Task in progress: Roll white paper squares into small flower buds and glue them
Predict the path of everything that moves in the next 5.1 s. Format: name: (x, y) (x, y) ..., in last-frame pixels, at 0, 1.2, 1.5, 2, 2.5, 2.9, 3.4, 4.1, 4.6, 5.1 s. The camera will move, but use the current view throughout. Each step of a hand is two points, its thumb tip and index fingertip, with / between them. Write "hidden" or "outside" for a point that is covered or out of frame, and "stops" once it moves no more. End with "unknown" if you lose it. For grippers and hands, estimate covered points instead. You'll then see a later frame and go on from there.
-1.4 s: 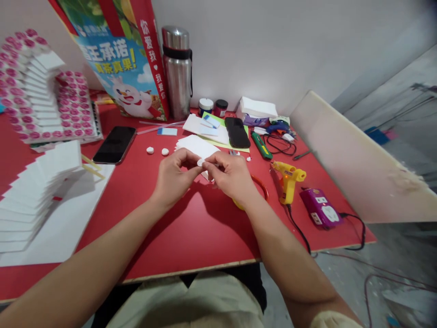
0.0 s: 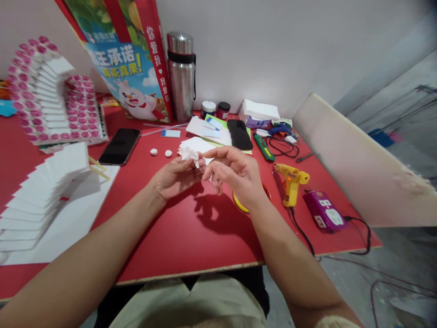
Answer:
white paper flower bud: (193, 158) (205, 164) (206, 165) (206, 165) (204, 164) (203, 165) (203, 162) (201, 164) (204, 161) (204, 167)
left hand: (200, 160)/(200, 159) (204, 163)/(208, 158) (204, 163)/(208, 159) (204, 165)/(209, 161) (203, 164)/(207, 162) (204, 162)/(206, 160) (208, 165)/(205, 161) (208, 168)/(205, 162) (202, 162)/(204, 155) (205, 165)/(208, 157)
right hand: (211, 161)/(206, 158) (206, 158)/(205, 168) (208, 158)/(205, 167) (207, 160)/(206, 172) (202, 168)/(205, 173) (201, 163)/(206, 171) (206, 164)/(208, 174) (207, 169)/(206, 173) (209, 157)/(201, 163) (206, 162)/(210, 164)

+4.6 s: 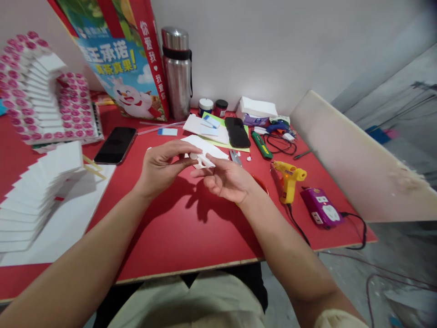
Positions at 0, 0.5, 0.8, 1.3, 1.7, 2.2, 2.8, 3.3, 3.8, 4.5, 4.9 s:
left hand: (199, 160)/(201, 153) (203, 163)/(206, 155) (203, 162)/(205, 154) (207, 164)/(201, 158) (202, 161)/(200, 151) (205, 163)/(204, 155) (207, 164)/(202, 157) (207, 165)/(201, 159) (201, 161)/(200, 154) (202, 161)/(205, 156) (204, 165)/(204, 159)
right hand: (207, 155)/(199, 161) (203, 160)/(208, 162) (202, 159)/(207, 166) (207, 162)/(205, 167) (205, 161)/(205, 163) (204, 160)/(204, 163) (205, 161)/(206, 164) (208, 166)/(203, 169) (205, 161)/(201, 162) (202, 162)/(208, 169) (202, 166)/(210, 173)

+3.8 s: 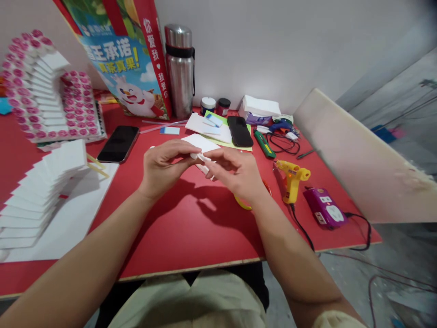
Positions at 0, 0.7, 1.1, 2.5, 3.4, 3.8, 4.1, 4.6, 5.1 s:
white paper flower bud: (201, 159) (205, 160) (206, 164) (211, 171) (207, 163) stops
left hand: (204, 160)/(203, 153) (205, 160)/(207, 155) (207, 164)/(207, 158) (215, 173)/(220, 166) (213, 164)/(214, 160) (208, 163)/(209, 159) (206, 159)/(206, 160) (211, 164)/(208, 166) (211, 170)/(207, 166)
right hand: (208, 160)/(204, 161) (205, 161)/(211, 168) (205, 165)/(213, 172) (211, 173)/(220, 175) (209, 161)/(213, 165) (211, 156)/(213, 159) (215, 143)/(215, 162) (207, 164)/(212, 161) (207, 170)/(212, 164)

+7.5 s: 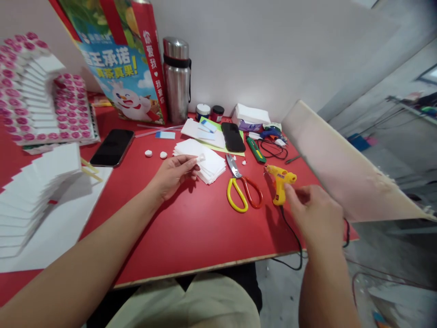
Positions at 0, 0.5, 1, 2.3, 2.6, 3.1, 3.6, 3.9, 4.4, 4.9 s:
yellow hot glue gun: (280, 178) (285, 175) (232, 171) (233, 173) (236, 172) (232, 173) (239, 173) (238, 172) (236, 172) (242, 170)
right hand: (281, 183)/(289, 194) (269, 180)/(267, 187) (223, 177)/(225, 190) (223, 177)/(230, 195) (225, 178)/(228, 192) (222, 178)/(229, 194) (228, 178)/(229, 192) (227, 177)/(228, 192) (225, 178)/(231, 195) (231, 176)/(229, 189)

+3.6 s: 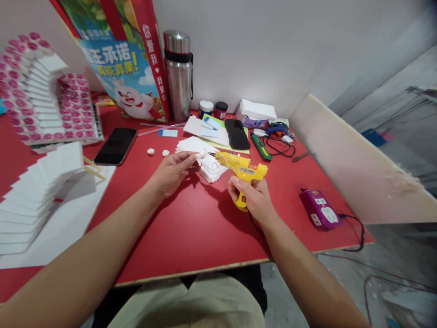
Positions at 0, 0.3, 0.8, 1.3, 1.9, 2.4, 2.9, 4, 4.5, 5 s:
white paper flower bud: (201, 157) (202, 158) (204, 158) (203, 156) (204, 158) (204, 158) (205, 161) (206, 164) stops
yellow hot glue gun: (243, 171) (242, 170) (240, 171) (247, 168) (295, 180) stops
left hand: (200, 156)/(201, 157) (202, 157)/(203, 157) (204, 158)/(205, 157) (201, 157)/(203, 156) (202, 158)/(204, 157) (202, 159)/(204, 156) (201, 157)/(206, 157) (206, 162)/(207, 161) stops
right hand: (232, 176)/(233, 191) (231, 176)/(232, 191) (228, 177)/(235, 194) (235, 174)/(234, 188) (282, 180)/(286, 191) (297, 204)/(309, 192) (205, 161)/(206, 153) (209, 160)/(211, 162) stops

